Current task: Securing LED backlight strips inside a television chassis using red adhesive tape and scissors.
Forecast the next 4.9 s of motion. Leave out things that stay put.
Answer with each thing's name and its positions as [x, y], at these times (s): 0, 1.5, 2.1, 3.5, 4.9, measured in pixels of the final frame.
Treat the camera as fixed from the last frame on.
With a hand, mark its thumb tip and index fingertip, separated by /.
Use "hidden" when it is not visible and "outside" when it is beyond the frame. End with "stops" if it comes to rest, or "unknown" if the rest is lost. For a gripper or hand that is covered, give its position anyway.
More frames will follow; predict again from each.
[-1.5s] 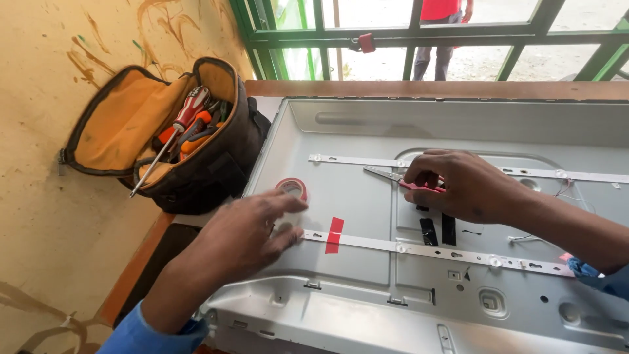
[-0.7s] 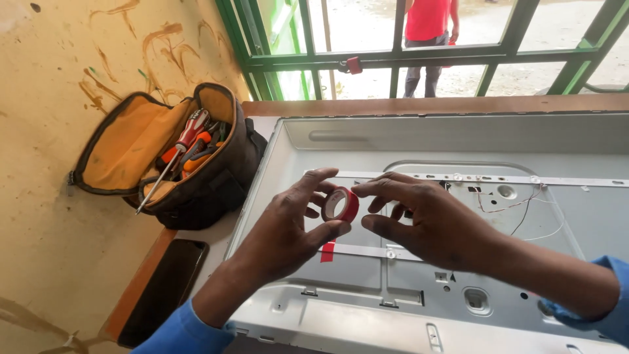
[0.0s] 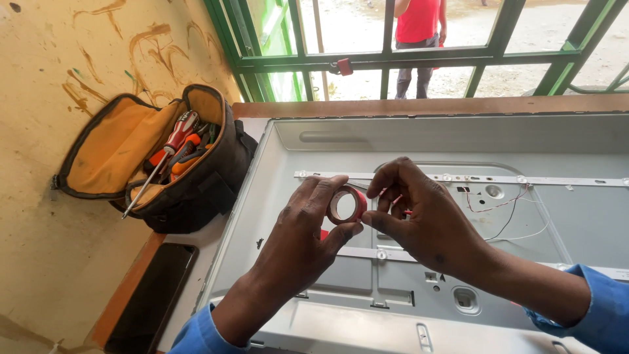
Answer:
roll of red tape: [346, 206] [350, 208] [356, 207] [369, 229] [317, 224]
cut piece of red tape: hidden hidden hidden [376, 207] [331, 189]
left hand: [359, 225]/[347, 179] [360, 229]/[351, 187] [366, 228]/[349, 226] [377, 253]/[358, 246] [319, 219]/[345, 198]
right hand: [366, 217]/[374, 196] [371, 214]/[371, 206] [380, 217]/[382, 217] [379, 210]/[387, 217] [410, 207]/[405, 193]

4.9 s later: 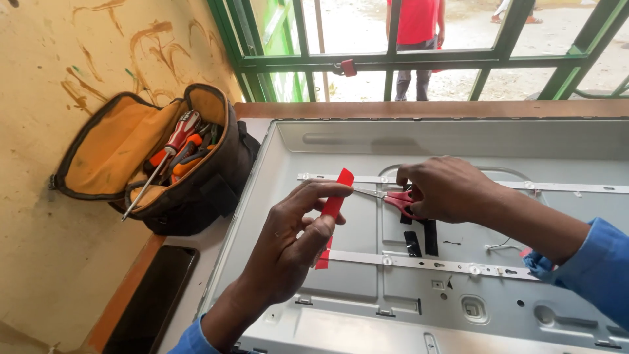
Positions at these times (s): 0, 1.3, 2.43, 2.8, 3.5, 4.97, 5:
red-handled scissors: [395, 200] [403, 223] [447, 211] stops
cut piece of red tape: [339, 190] [331, 177] [324, 174] [316, 176] [331, 163] [326, 180] [326, 179]
left hand: [327, 221]/[353, 199] [320, 220]/[341, 176] [323, 195]/[338, 163] [311, 189]/[324, 148] [331, 203]/[328, 177] [335, 220]/[318, 182] [335, 221]/[317, 182]
right hand: [415, 208]/[410, 195] [423, 233]/[413, 229] [353, 162]/[347, 168] [334, 170]/[329, 171] [341, 158]/[347, 159] [335, 179]/[330, 169] [335, 178]/[331, 168]

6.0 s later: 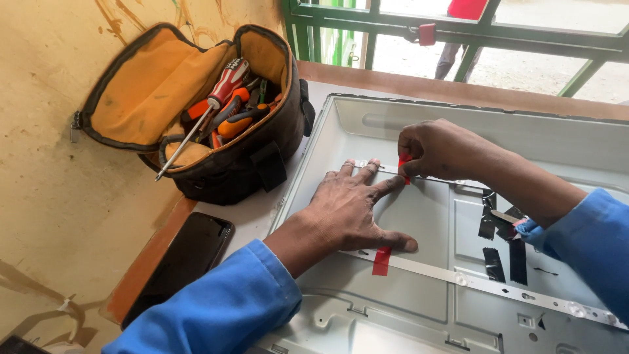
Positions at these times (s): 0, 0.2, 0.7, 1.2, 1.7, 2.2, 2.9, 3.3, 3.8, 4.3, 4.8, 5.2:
left hand: [419, 246]/[402, 177] [416, 247]/[402, 178] [417, 247]/[401, 181] [415, 251]/[410, 185] [417, 252]/[411, 187] [419, 254]/[413, 193] [417, 252]/[415, 196] [418, 238]/[413, 197] [413, 219]/[405, 198] [382, 221]/[388, 196] [402, 225]/[403, 196] [404, 218]/[407, 190]
right hand: [405, 171]/[404, 157] [405, 172]/[406, 160] [409, 161]/[409, 150] [409, 176]/[408, 170] [400, 173]/[401, 170] [401, 173]/[398, 167] outside/[611, 215] outside outside outside outside outside

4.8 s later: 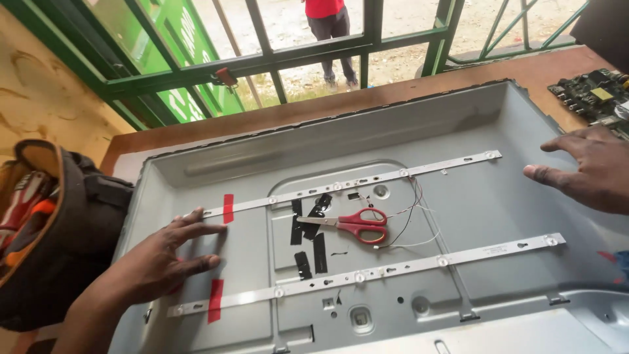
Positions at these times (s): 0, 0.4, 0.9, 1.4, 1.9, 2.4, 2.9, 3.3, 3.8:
roll of red tape: [175, 286] [175, 286] [175, 286] [175, 286] [175, 286] [194, 257] [304, 225] [335, 219] [316, 233]
left hand: [219, 265]/[227, 233] [216, 259]/[226, 228] [211, 252]/[220, 227] [226, 250]/[232, 223] [182, 284]/[181, 224] [192, 289]/[188, 222] [309, 259]/[298, 197] [341, 252]/[327, 226] [337, 254]/[328, 219]
right hand: [528, 168]/[544, 149] [525, 173]/[546, 159] [515, 172]/[540, 157] [513, 178]/[524, 157] [348, 239]/[339, 223] [299, 265]/[287, 245] [324, 221]/[314, 213] [351, 214]/[356, 209] [360, 233]/[366, 240]

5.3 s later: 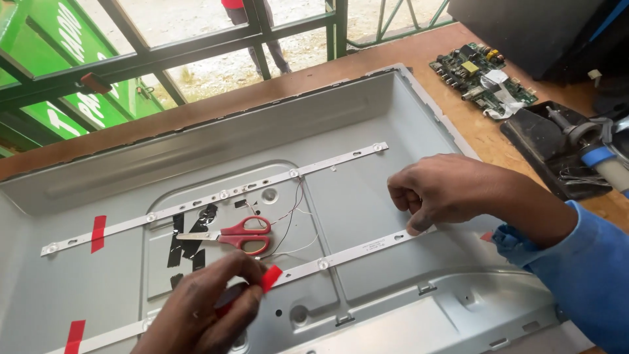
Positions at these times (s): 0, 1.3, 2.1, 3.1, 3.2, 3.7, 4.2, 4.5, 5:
roll of red tape: [232, 299] hidden [234, 248] [162, 248] [162, 251] [148, 276] [151, 282] [159, 281] [191, 259]
red-handled scissors: [228, 236] [228, 236] [228, 236] [228, 236] [228, 236] [235, 238] [267, 221] [253, 232] [262, 247]
cut piece of red tape: [270, 277] [301, 302] [254, 241] [156, 219] [150, 222] [99, 238] [104, 234] [117, 236] [157, 214]
left hand: [257, 289]/[255, 296] [295, 309]/[298, 280] [235, 246]/[248, 245] [128, 231]/[160, 220] [119, 229]/[160, 217] [105, 287]/[122, 215] [122, 286]/[103, 220] [132, 289]/[121, 221] [177, 272]/[166, 202]
right hand: [418, 230]/[415, 211] [398, 231]/[365, 149] [258, 229]/[264, 232] [224, 193]/[225, 189] [236, 228]/[230, 218] [242, 253]/[231, 233] [283, 245]/[269, 226] [267, 253]/[258, 240] [277, 260]/[277, 252]

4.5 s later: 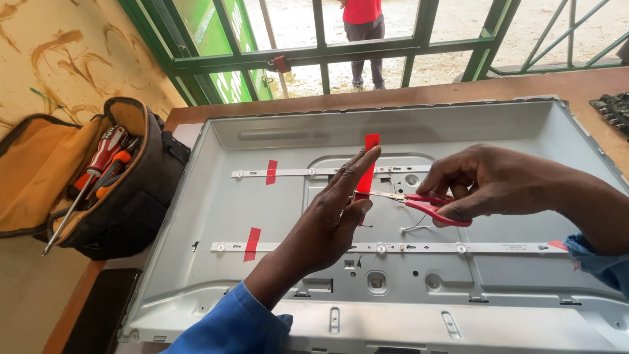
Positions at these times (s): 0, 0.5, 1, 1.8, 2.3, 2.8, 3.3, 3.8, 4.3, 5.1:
red-handled scissors: [415, 201] [408, 217] [404, 225] stops
cut piece of red tape: [369, 162] [362, 162] [463, 150] [507, 148] [474, 151] [479, 158] [481, 152] [480, 144] [477, 140] [478, 163]
left hand: [362, 203]/[378, 152] [362, 210]/[370, 155] [454, 139]/[437, 115] [507, 202]/[474, 176] [510, 217]/[475, 175] [508, 238]/[472, 177] [508, 245]/[470, 176] [510, 248]/[468, 179] [510, 250]/[468, 178] [515, 248]/[473, 176]
right hand: [438, 216]/[423, 206] [427, 229]/[429, 223] [455, 201]/[470, 127] [519, 143]/[517, 145] [485, 156]/[486, 155] [488, 166]/[483, 164] [493, 151]/[497, 152] [496, 140]/[495, 141] [492, 138]/[485, 136] [494, 177]/[479, 169]

